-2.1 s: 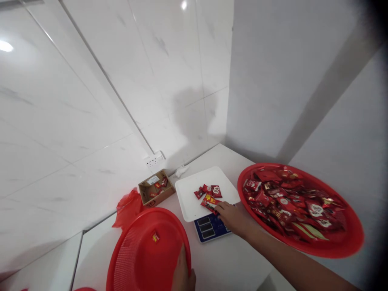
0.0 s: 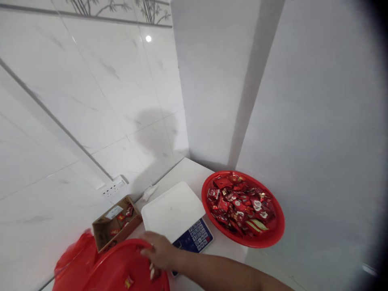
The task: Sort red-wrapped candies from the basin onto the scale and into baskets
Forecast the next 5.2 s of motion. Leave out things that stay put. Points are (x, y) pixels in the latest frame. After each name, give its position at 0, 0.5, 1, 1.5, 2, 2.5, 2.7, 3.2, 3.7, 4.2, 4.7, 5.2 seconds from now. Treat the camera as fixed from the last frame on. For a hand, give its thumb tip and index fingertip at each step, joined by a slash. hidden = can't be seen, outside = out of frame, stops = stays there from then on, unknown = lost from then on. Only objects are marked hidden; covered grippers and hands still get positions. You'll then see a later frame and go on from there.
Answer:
handful of red and yellow candies: (154, 268) outside outside stops
red candy with dark lettering: hidden hidden (227, 219) (217, 273) (219, 275) (221, 271) (225, 285) (211, 277) (186, 198) stops
small red candy with white print: hidden hidden hidden hidden hidden hidden hidden hidden (214, 198) (216, 207) (188, 217) (188, 217)
right hand: (145, 249)/(140, 235) (217, 204)/(214, 193) (224, 214)/(225, 215) (224, 261)/(221, 272) (226, 260)/(226, 274) (230, 255)/(217, 251) (223, 262)/(227, 277) (210, 258)/(218, 275) (211, 203)/(208, 196) (218, 207)/(216, 211) (210, 212)/(205, 204) (229, 214)/(224, 214)

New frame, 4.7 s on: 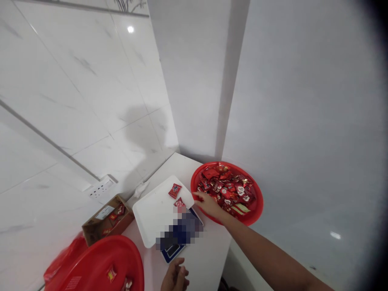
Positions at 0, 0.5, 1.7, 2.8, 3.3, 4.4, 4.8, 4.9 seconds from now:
red candy with round white logo: hidden hidden (187, 243) (156, 218) stops
large red packet with picture: hidden hidden hidden hidden (209, 225) (197, 246) stops
left hand: (183, 263)/(183, 261) (184, 267)/(184, 265) (176, 234)/(181, 247) (173, 255)/(172, 249) (190, 252)/(192, 245) (186, 252)/(185, 259) (185, 253)/(185, 263) (184, 253)/(184, 263)
right hand: (197, 201)/(193, 195) (215, 202)/(212, 202) (192, 237)/(199, 242) (236, 208)/(230, 202) (217, 217)/(210, 222) (203, 232)/(200, 237) (205, 229)/(208, 232) (206, 228)/(209, 233)

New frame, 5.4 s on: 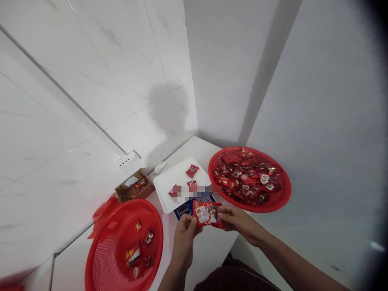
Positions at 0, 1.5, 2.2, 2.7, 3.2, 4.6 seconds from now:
large red packet with picture: (208, 214) (176, 201) stops
dark red candy with white flower: hidden hidden hidden (211, 215) (200, 224) (206, 188)
dark red packet with gold lettering: hidden hidden (245, 188) (215, 226) (222, 214) (217, 190)
left hand: (196, 216)/(195, 223) (175, 216)/(169, 212) (194, 222)/(193, 221) (210, 217)/(212, 213) (199, 217)/(198, 213) (188, 214)/(189, 211)
right hand: (216, 212)/(218, 214) (247, 198)/(249, 191) (245, 188)/(248, 191) (222, 228)/(212, 222) (225, 220)/(214, 212) (210, 189)/(212, 188)

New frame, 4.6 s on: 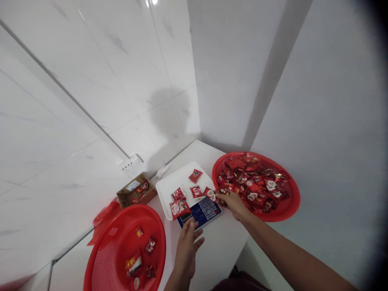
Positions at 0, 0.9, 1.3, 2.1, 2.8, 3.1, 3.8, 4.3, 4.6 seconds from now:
dark red candy with white flower: (210, 194) (205, 178) stops
dark red packet with gold lettering: (222, 196) (220, 236) (218, 236) (215, 236) (203, 223) (183, 212) (164, 208) stops
left hand: (192, 222)/(193, 219) (210, 228)/(212, 231) (207, 227)/(208, 232) (204, 225)/(203, 232) (193, 221)/(193, 224) (178, 215)/(175, 216) (163, 213)/(160, 215) (165, 219)/(160, 219) (178, 228)/(173, 226)
right hand: (214, 195)/(217, 195) (219, 236)/(213, 227) (223, 234)/(228, 240) (221, 230)/(228, 236) (223, 223)/(226, 228) (233, 219)/(233, 220) (250, 214)/(248, 214) (261, 203)/(258, 201) (255, 195)/(256, 194)

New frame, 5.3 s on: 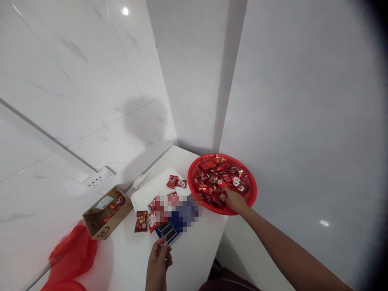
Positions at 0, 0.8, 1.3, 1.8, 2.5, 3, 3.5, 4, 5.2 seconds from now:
red candy with long white label: hidden hidden hidden hidden (219, 197) (204, 236) (193, 249) (194, 253) (192, 249)
left hand: (167, 241)/(166, 239) (172, 243)/(171, 242) (172, 246)/(171, 244) (172, 245)/(172, 244) (175, 244)/(175, 243) (190, 239)/(193, 237) (188, 243)/(186, 250) (188, 247)/(187, 254) (188, 246)/(185, 246)
right hand: (224, 195)/(222, 192) (222, 196)/(221, 197) (225, 193)/(224, 191) (222, 208)/(219, 203) (221, 196)/(218, 199) (206, 233)/(202, 239) (234, 201)/(230, 197) unknown

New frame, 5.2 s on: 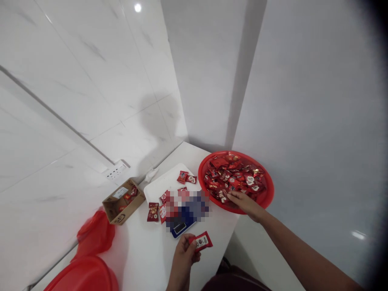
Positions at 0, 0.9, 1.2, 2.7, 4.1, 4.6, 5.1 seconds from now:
dark red packet with gold lettering: (153, 212) (153, 212) (153, 212) (153, 212) (190, 237) (201, 251) (201, 251)
red candy with long white label: (201, 242) (195, 250) (195, 249) (202, 241) (217, 248) (219, 258) (219, 259)
small dark red candy: (223, 196) (194, 194) (197, 195) hidden hidden hidden hidden
left hand: (197, 238)/(194, 239) (191, 247)/(190, 249) (191, 245)/(190, 247) (201, 240)/(200, 241) (186, 240)/(186, 235) (201, 243)/(205, 246) (200, 244)/(202, 250)
right hand: (225, 194)/(223, 199) (195, 198)/(195, 200) (195, 199)/(197, 199) (201, 241)/(197, 233) (201, 227)/(204, 238) (199, 241)/(207, 249) (199, 242)/(207, 249)

